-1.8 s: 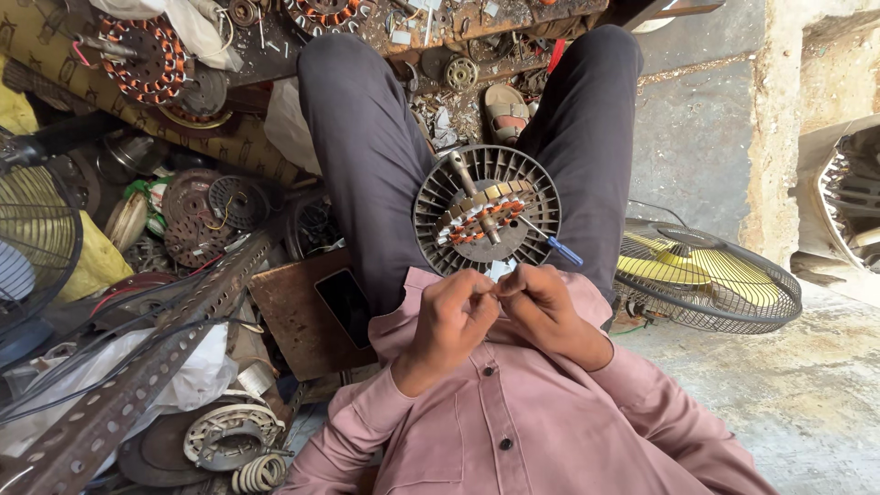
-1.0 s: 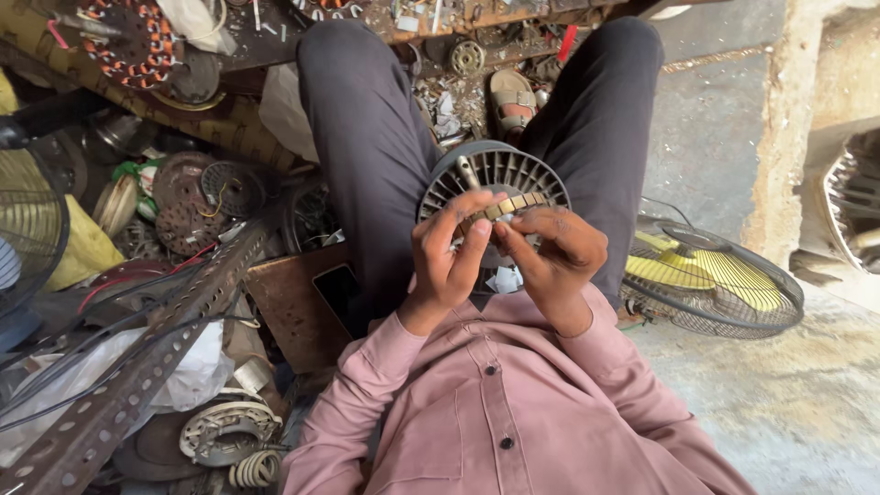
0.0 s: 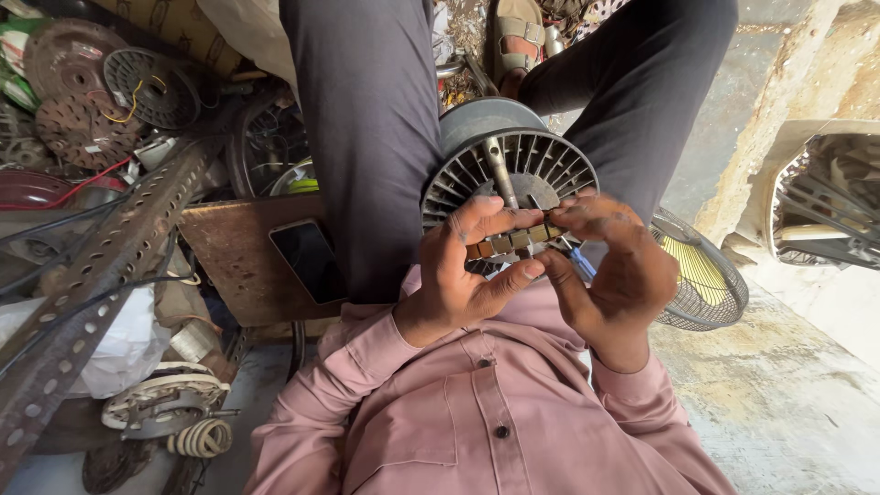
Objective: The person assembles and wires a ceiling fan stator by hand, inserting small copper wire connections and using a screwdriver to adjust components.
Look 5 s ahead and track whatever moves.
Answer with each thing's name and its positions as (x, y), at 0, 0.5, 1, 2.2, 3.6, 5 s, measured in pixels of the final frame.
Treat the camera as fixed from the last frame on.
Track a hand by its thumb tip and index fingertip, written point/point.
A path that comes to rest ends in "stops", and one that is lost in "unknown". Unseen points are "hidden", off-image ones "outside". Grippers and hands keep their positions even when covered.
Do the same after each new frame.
fan stator with copper coils and shaft: (517, 241) (513, 236) (518, 230) (533, 270) (533, 270) (522, 253)
small white insulation paper piece: hidden hidden hidden (558, 292) (525, 331) hidden
left hand: (535, 260)/(500, 200) (526, 249)/(494, 199) (519, 248)/(478, 215) (527, 324)/(522, 312) (512, 326)/(505, 338) (527, 263)/(494, 215)
right hand: (542, 252)/(583, 226) (539, 241)/(595, 218) (566, 251)/(628, 207) (560, 301)/(569, 296) (525, 359)/(539, 343) (554, 261)/(587, 244)

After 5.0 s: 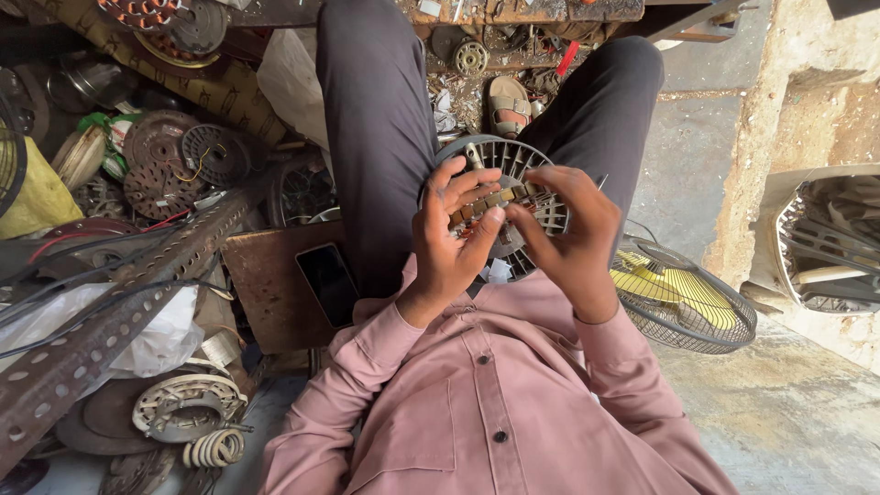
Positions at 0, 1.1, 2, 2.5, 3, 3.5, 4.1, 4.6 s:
small white insulation paper piece: hidden (505, 275) (505, 287) (499, 280) (505, 249) (511, 214) (501, 208) hidden
left hand: (496, 210)/(463, 164) (505, 286)/(504, 288) (503, 296)/(498, 300) (494, 281)/(489, 288) (491, 203)/(501, 164) (505, 213)/(498, 165) (492, 213)/(473, 169) (488, 213)/(465, 170)
right hand: (519, 205)/(541, 183) (521, 294)/(517, 276) (516, 294)/(512, 297) (508, 300)/(510, 283) (506, 211)/(522, 207) (519, 219)/(524, 203) (506, 214)/(518, 202) (496, 207)/(526, 187)

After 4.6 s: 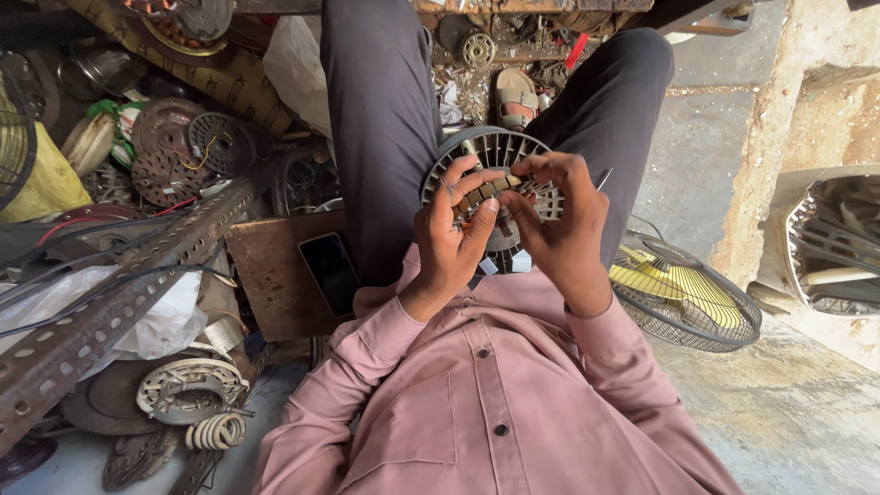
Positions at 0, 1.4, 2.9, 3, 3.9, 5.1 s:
fan stator with copper coils and shaft: (488, 194) (497, 192) (497, 192) (497, 192) (509, 187) (508, 196)
left hand: (491, 198)/(470, 154) (485, 216)/(429, 180) (501, 260)/(513, 243) (503, 254)/(495, 252) (491, 176)/(503, 149) (503, 289)/(498, 288)
right hand: (499, 191)/(530, 172) (531, 263)/(529, 254) (532, 272)/(529, 273) (528, 271)/(528, 275) (508, 196)/(529, 192) (520, 290)/(517, 290)

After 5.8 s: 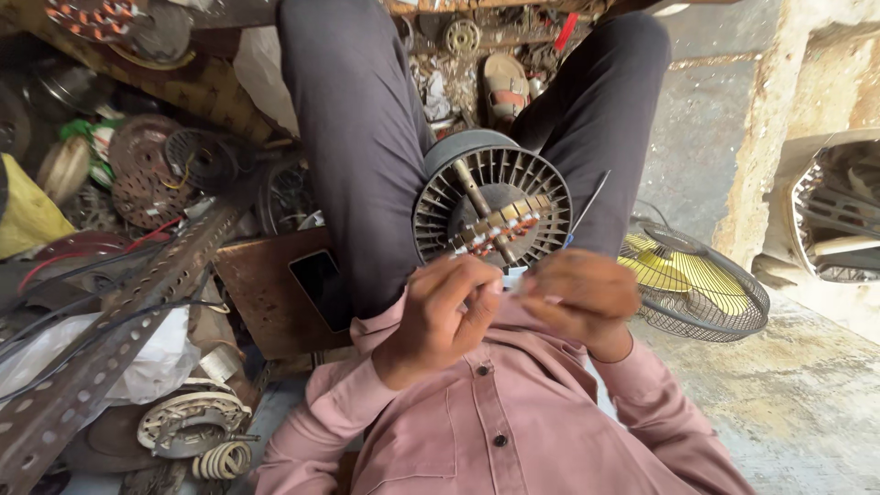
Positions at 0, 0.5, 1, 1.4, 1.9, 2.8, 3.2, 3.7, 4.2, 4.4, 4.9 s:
fan stator with copper coils and shaft: (498, 227) (501, 206) (487, 208) (488, 214) (499, 201) (506, 206) stops
small white insulation paper piece: (513, 283) (512, 246) (506, 238) (501, 231) hidden hidden hidden hidden hidden hidden hidden
left hand: (493, 281)/(490, 281) (485, 233)/(482, 198) (489, 247)/(465, 213) (491, 246)/(466, 215) (485, 235)/(451, 217) (491, 231)/(464, 188) (479, 239)/(464, 198) (479, 238)/(465, 198) (476, 238)/(462, 194) (476, 238)/(461, 194) (486, 238)/(463, 187)
right hand: (518, 292)/(530, 281) (513, 245)/(528, 243) (495, 252)/(511, 236) (522, 248)/(561, 215) (571, 245)/(581, 237) (524, 237)/(521, 218) (525, 221)/(519, 212) (506, 212)/(524, 203) (520, 212)/(537, 209) (529, 216)/(540, 210) (551, 214)/(561, 195)

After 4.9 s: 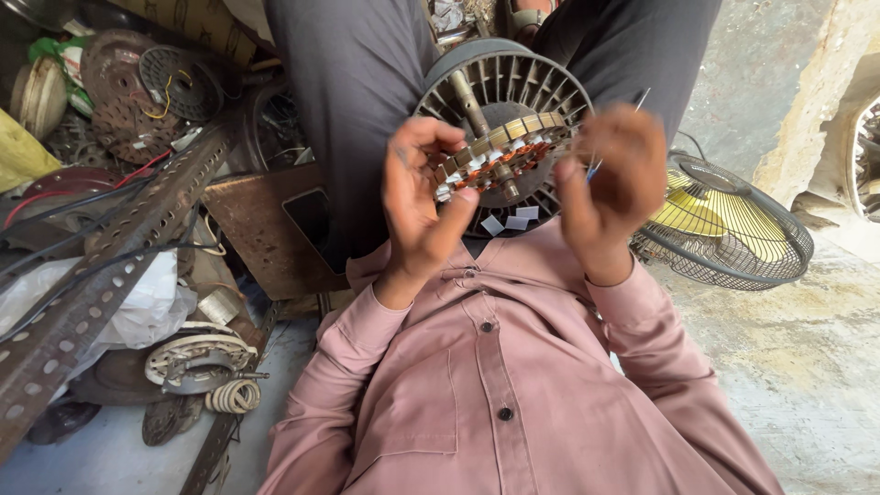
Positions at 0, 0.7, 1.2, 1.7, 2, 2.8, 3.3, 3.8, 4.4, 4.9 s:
fan stator with copper coils and shaft: (499, 155) (513, 238) (514, 278) (529, 322) (526, 300) (520, 291) (485, 314) (502, 308) (501, 294) (499, 293)
blue-handled screwdriver: (619, 133) (619, 133) (619, 133) (619, 133) (619, 133) (637, 155) (740, 228) (708, 389) (691, 382) (676, 374)
left hand: (472, 191)/(445, 130) (523, 320)/(470, 235) (527, 361)/(468, 315) (518, 370)/(505, 396) (536, 359)/(516, 359) (538, 361)/(496, 309) (512, 376)/(447, 304) (534, 366)/(484, 380) (537, 348)/(482, 357) (529, 349)/(480, 358)
right hand: (547, 163)/(561, 140) (559, 287)/(582, 232) (559, 308)/(596, 266) (614, 373)/(607, 251) (610, 354)/(613, 235) (605, 213)/(590, 193) (723, 254)/(770, 244) (723, 433)/(756, 400) (684, 410)/(742, 391) (685, 421)/(681, 368)

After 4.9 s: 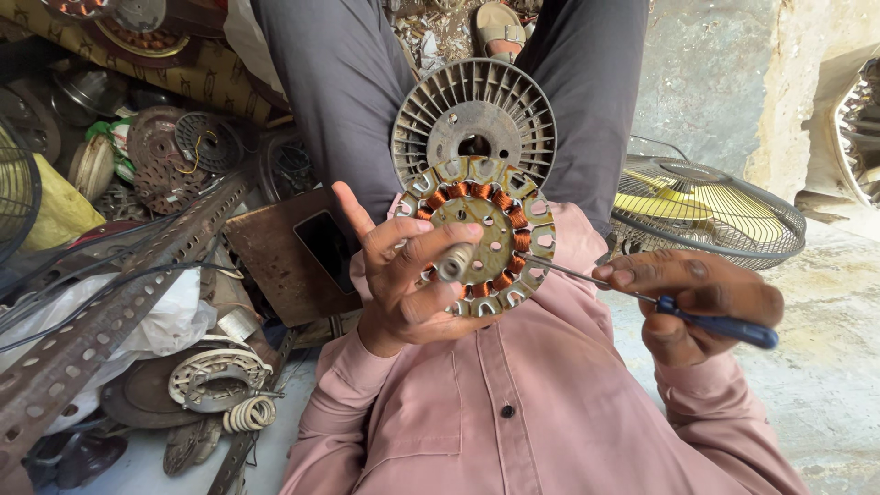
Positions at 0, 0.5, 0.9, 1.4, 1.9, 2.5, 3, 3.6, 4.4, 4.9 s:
fan stator with copper coils and shaft: (473, 238) (465, 231) (474, 191) (479, 147) (461, 135) (480, 150) (482, 150) (478, 142) (460, 137) (463, 135)
blue-handled screwdriver: (657, 301) (634, 296) (604, 141) (544, 143) hidden hidden hidden hidden hidden (681, 105)
left hand: (514, 298)/(456, 288) (513, 287)/(444, 266) (492, 248)/(435, 147) (451, 174)/(451, 117) (424, 143)/(419, 107) (468, 134)/(475, 110) (473, 132)/(469, 121) (461, 128)/(458, 116) (471, 178)/(464, 142) (478, 177)/(470, 126)
right hand: (656, 319)/(656, 286) (645, 316)/(653, 300) (602, 148)/(606, 143) (542, 165)/(551, 144) (481, 155)/(492, 138) (514, 184)/(523, 167) (498, 193)/(521, 179) (496, 193)/(518, 180) (550, 188)/(550, 162) (788, 103)/(747, 86)

